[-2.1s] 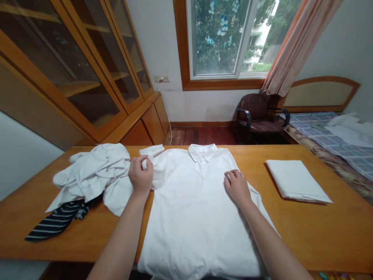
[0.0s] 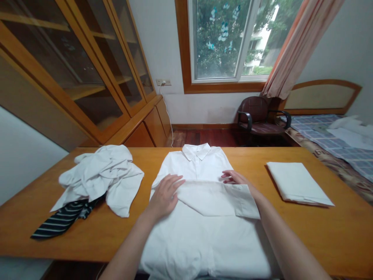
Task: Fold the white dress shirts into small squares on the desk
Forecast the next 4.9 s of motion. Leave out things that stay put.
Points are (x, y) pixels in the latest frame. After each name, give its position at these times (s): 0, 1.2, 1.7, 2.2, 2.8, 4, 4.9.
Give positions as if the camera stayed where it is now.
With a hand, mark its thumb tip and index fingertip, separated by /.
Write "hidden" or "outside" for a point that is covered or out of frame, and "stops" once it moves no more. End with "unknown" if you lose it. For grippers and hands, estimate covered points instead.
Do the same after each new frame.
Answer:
left hand: (174, 194)/(185, 181) (149, 181)/(159, 172) (160, 185)/(175, 179) (177, 170)/(182, 167) (175, 161)/(174, 161) (159, 167)/(159, 162) (156, 176)/(156, 169)
right hand: (229, 172)/(223, 174) (212, 197)/(213, 202) (211, 207)/(204, 208) (220, 217)/(212, 211) (229, 229)/(212, 198) (241, 241)/(222, 224) (208, 196)/(202, 183)

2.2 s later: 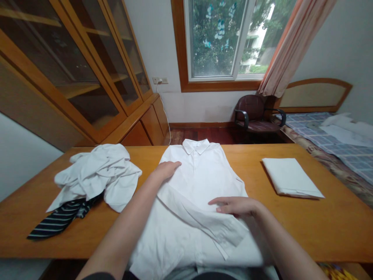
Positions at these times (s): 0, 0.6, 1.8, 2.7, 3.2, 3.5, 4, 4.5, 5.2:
left hand: (175, 168)/(180, 165) (173, 159)/(172, 159) (157, 165)/(156, 160) (154, 174)/(154, 168) (158, 169)/(163, 164) (179, 162)/(177, 155) (178, 161)/(175, 153) (176, 159)/(174, 152) (184, 169)/(183, 159)
right hand: (217, 212)/(210, 206) (225, 222)/(210, 194) (238, 234)/(220, 218) (205, 192)/(200, 180) (207, 192)/(205, 183) (214, 203)/(209, 188) (233, 229)/(213, 202) (230, 209)/(220, 198) (212, 180)/(209, 171)

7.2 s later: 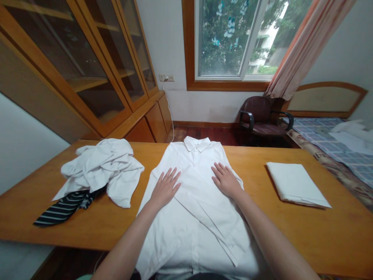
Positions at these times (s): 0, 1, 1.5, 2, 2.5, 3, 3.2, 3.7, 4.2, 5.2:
white long-sleeved dress shirt: (195, 204) (192, 198) stops
left hand: (179, 185)/(181, 173) (174, 169)/(174, 161) (206, 206)/(211, 196) (208, 199)/(212, 199) (206, 191)/(208, 194) (206, 186)/(207, 190) (206, 186)/(208, 188) (207, 186)/(206, 191) (208, 189)/(206, 193) (207, 189)/(207, 192)
right hand: (214, 177)/(212, 168) (224, 190)/(221, 183) (221, 187)/(220, 183) (225, 183)/(223, 181) (237, 204)/(229, 194) (221, 207)/(219, 208) (217, 194)/(219, 198) (214, 184)/(217, 188) (213, 183)/(212, 186) (214, 190)/(211, 191)

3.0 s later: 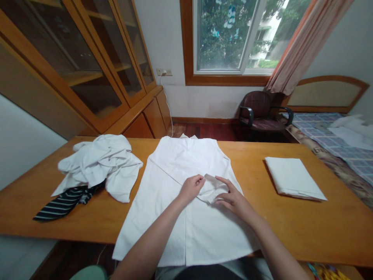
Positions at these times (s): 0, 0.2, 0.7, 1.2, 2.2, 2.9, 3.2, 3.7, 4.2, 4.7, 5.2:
right hand: (219, 201)/(217, 202) (215, 189)/(217, 192) (213, 179)/(215, 183) (211, 177)/(210, 180) (212, 185)/(209, 186) (211, 186)/(206, 187) (212, 185)/(207, 186) (206, 188)/(207, 184) (209, 185)/(208, 184) stops

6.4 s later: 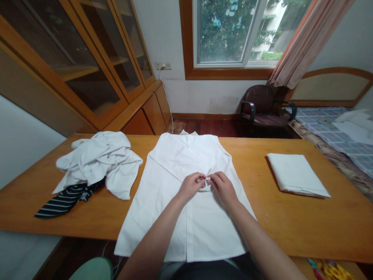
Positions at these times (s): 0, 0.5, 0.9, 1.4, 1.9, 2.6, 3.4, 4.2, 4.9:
right hand: (210, 181)/(206, 177) (212, 182)/(207, 180) (210, 182)/(207, 179) (213, 183)/(207, 181) (212, 182)/(207, 181) (211, 183)/(206, 181) (209, 184)/(207, 183) (212, 183)/(208, 181) (213, 183)/(211, 183)

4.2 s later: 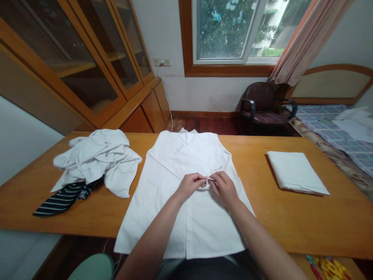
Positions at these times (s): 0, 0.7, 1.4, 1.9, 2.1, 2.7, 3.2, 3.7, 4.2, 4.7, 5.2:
left hand: (206, 181)/(206, 180) (207, 183)/(210, 181) (203, 182)/(209, 182) (203, 180)/(206, 178) (203, 178)/(205, 177) (204, 182)/(210, 180) (212, 199)/(218, 197) (206, 213)/(215, 208) (183, 182)/(184, 170) stops
right hand: (211, 181)/(208, 179) (212, 181)/(211, 181) (213, 180)/(209, 176) (214, 180)/(212, 172) (216, 177)/(213, 169) (226, 179)/(224, 179) (223, 177)/(222, 177) (220, 196)/(216, 181) (234, 207)/(220, 184) (223, 200)/(215, 178) (233, 168)/(235, 161)

